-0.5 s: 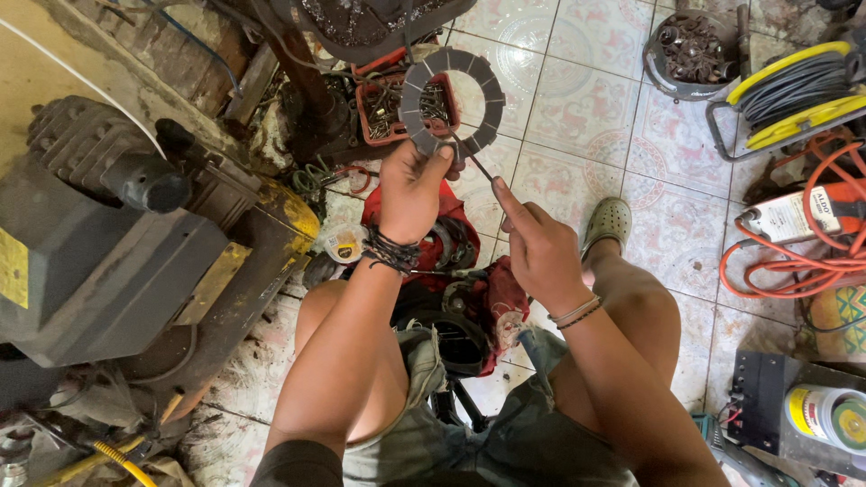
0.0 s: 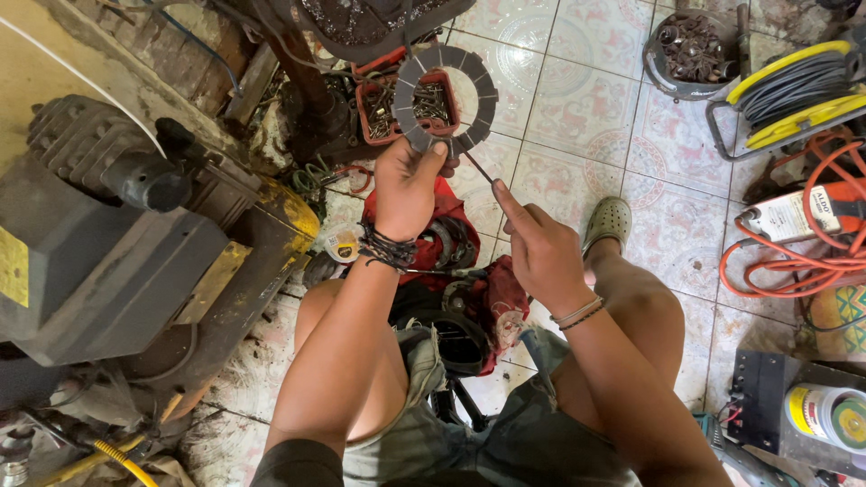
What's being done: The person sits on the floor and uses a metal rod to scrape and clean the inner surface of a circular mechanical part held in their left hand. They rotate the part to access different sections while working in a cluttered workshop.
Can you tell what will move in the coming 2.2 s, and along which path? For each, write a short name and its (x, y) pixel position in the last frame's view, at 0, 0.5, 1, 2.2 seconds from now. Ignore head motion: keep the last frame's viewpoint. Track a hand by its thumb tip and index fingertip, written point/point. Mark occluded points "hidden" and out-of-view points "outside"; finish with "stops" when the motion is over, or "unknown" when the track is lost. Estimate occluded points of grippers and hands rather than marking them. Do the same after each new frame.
grey segmented ring disc: (448, 100) (451, 105) (448, 103) (467, 114)
left hand: (435, 146)/(441, 149) (442, 150)/(448, 154) (438, 148)/(446, 152) (454, 160)/(460, 168)

